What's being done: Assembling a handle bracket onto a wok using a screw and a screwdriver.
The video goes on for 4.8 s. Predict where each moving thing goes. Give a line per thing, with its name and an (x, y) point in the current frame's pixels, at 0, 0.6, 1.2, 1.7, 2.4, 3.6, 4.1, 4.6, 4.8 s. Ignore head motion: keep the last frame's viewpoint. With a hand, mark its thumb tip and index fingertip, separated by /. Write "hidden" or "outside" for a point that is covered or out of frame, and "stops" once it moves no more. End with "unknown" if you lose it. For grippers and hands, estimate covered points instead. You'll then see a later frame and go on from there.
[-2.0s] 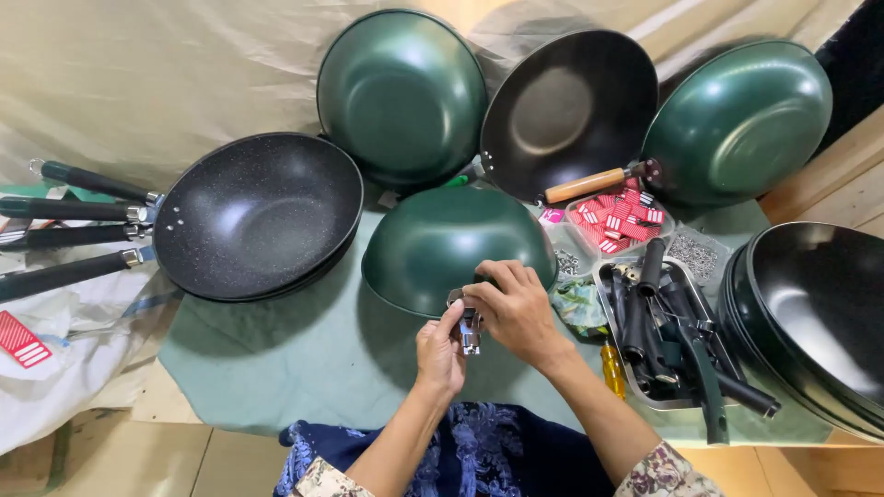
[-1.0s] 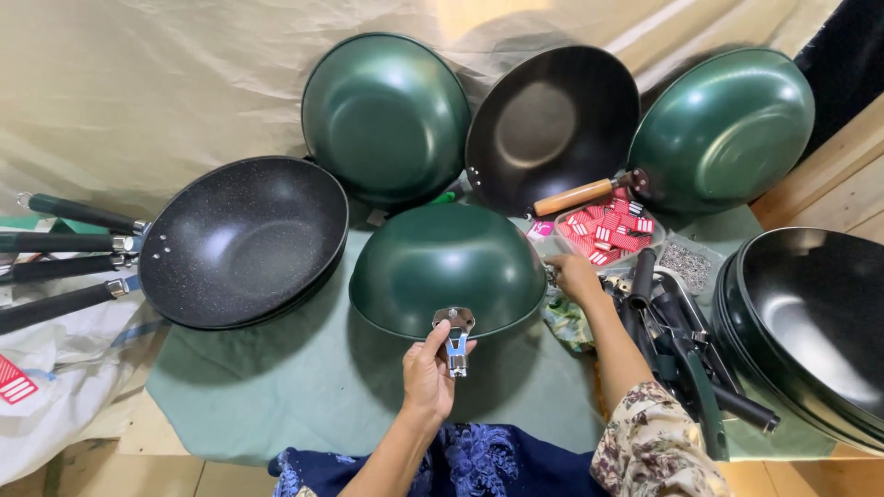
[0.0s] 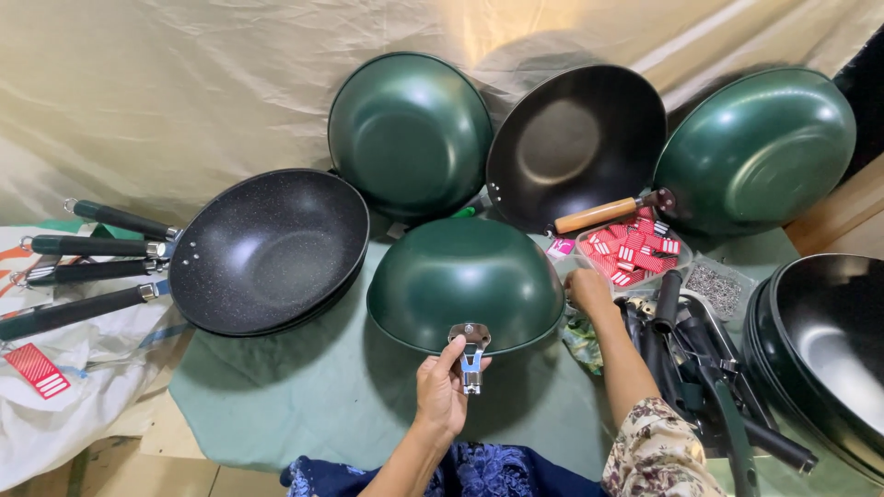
chrome handle bracket: (470, 353) (471, 352) (472, 352) (476, 343) (481, 338) (472, 340) stops
small silver screw: hidden hidden (585, 258) (602, 253) (512, 366) hidden hidden hidden hidden
left hand: (461, 339)/(474, 348) (462, 339)/(474, 348) (463, 338)/(473, 349) (468, 331)/(476, 347) (475, 323)/(467, 346) (470, 323)/(461, 348) stops
right hand: (573, 289)/(567, 289) (575, 290)/(569, 291) (589, 260)/(587, 255) (610, 250)/(613, 238) (515, 361)/(513, 352) (488, 328)/(493, 306) (480, 325)/(483, 307) (479, 322)/(477, 310) (476, 321)/(476, 309)

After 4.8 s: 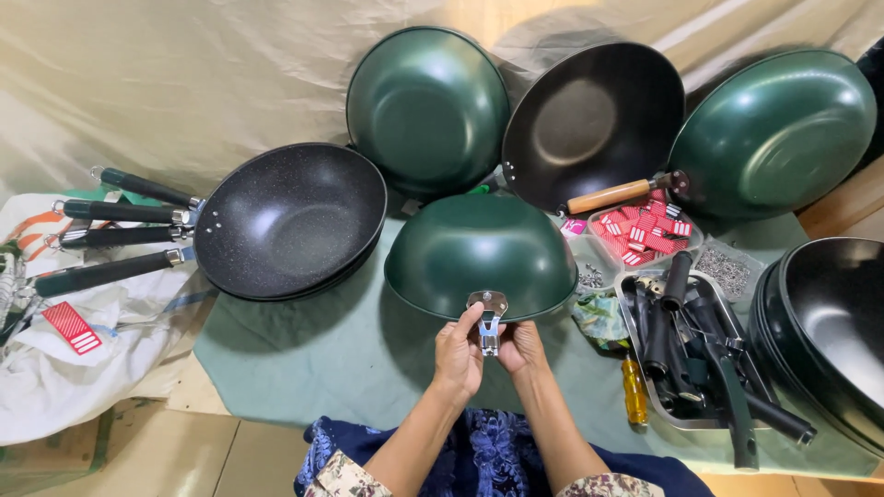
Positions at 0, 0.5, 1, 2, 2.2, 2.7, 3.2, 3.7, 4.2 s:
left hand: (481, 302)/(473, 324) (484, 302)/(476, 323) (485, 303)/(479, 320) (490, 306)/(488, 323) (491, 306)/(490, 322) (492, 308)/(492, 323) (490, 310)/(489, 326) stops
right hand: (492, 299)/(491, 288) (504, 302)/(504, 291) (581, 312)/(582, 311) (507, 314)/(505, 312) (511, 311)/(506, 303) (508, 311)/(516, 304) (513, 308)/(511, 304) (510, 310)/(515, 307) (544, 310)/(526, 320)

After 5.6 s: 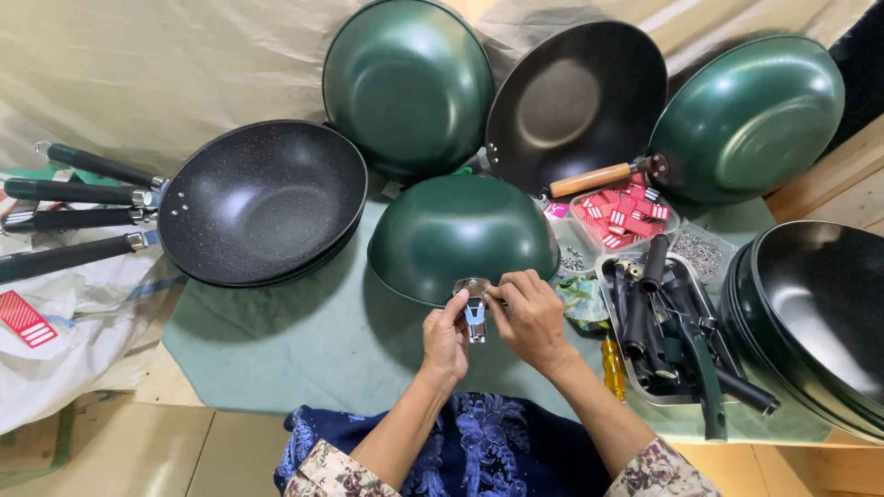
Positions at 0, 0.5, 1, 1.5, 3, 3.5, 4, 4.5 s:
green wok with black speckled interior: (463, 242) (464, 242) (466, 242) (470, 244) (469, 240) (471, 242) (476, 242) (481, 242)
chrome handle bracket: (474, 306) (475, 307) (477, 308) (482, 308) (488, 302) (493, 302) (498, 298) (504, 299)
left hand: (468, 292)/(462, 313) (468, 294)/(462, 311) (466, 295)/(464, 305) (463, 302)/(471, 301) (465, 294)/(479, 309) (469, 294)/(486, 306) (476, 297)/(478, 300) (472, 300)/(470, 311)
right hand: (487, 291)/(493, 293) (515, 269)/(520, 270) (575, 257)/(568, 254) (565, 257)/(562, 263) (564, 254)/(564, 253) (569, 241)/(575, 253) (586, 288)/(592, 285) (499, 345)/(501, 344)

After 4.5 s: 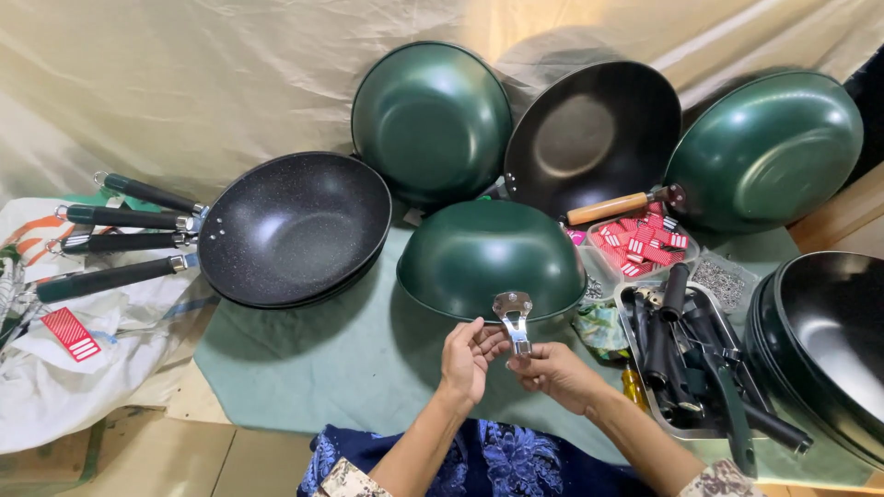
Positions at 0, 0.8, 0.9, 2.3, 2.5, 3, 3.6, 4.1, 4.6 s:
left hand: (482, 319)/(481, 330) (480, 322)/(481, 329) (480, 317)/(479, 328) (499, 319)/(499, 328) (499, 319)/(499, 329) (496, 317)/(497, 326) (485, 308)/(489, 327) (462, 302)/(501, 314) (460, 305)/(488, 332)
right hand: (509, 365)/(511, 364) (497, 374)/(495, 371) (507, 371)/(504, 368) (515, 321)/(513, 302) (517, 319)/(512, 305) (520, 305)/(509, 305) (524, 306)/(516, 310) (516, 338)/(515, 325) (479, 359)/(481, 362)

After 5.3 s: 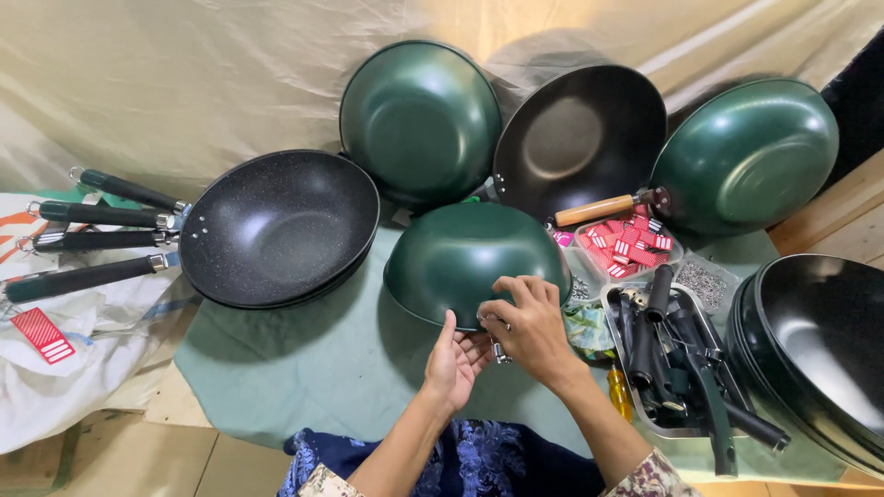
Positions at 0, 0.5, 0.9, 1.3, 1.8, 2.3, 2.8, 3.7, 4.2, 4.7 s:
chrome handle bracket: (497, 338) (495, 336) (494, 338) (491, 334) (493, 331) (494, 335) (495, 343) (495, 347) (480, 334) (477, 334)
right hand: (483, 320)/(486, 313) (478, 309)/(486, 317) (470, 311)/(484, 314) (466, 313)/(490, 318) (510, 316)/(495, 323) (511, 318)/(480, 318) (483, 316)/(478, 316) stops

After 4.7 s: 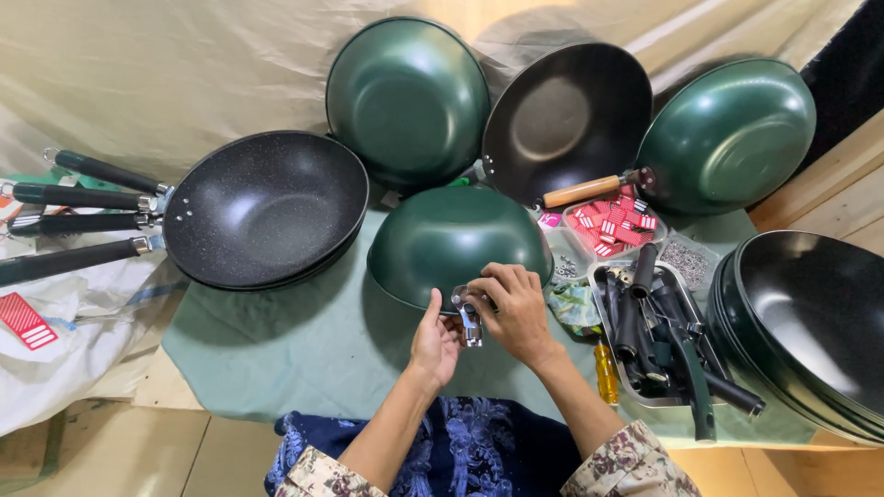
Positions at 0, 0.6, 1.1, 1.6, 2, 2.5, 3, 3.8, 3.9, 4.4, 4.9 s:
green wok with black speckled interior: (460, 250) (457, 253) (456, 253) (449, 252) (463, 252) (477, 257) (482, 290) (458, 285) stops
chrome handle bracket: (468, 315) (466, 318) (462, 318) (432, 323) (435, 317) (396, 304) (367, 295) (344, 297) stops
left hand: (434, 290)/(467, 308) (440, 296)/(457, 317) (436, 316)/(434, 319) (385, 325)/(353, 294) (376, 308)/(369, 261) (381, 322)/(373, 272) (414, 359)/(406, 335) (413, 352)/(414, 355) (413, 346)/(414, 352) (496, 393)/(500, 383) (572, 356)/(573, 353)
right hand: (469, 293)/(472, 288) (501, 287)/(495, 281) (539, 277)/(536, 282) (521, 282)/(523, 287) (551, 263)/(542, 276) (565, 256)/(560, 258) (583, 289)/(582, 290) (612, 288)/(594, 278) (624, 299)/(601, 290) (646, 311)/(629, 307) (579, 381)/(581, 384)

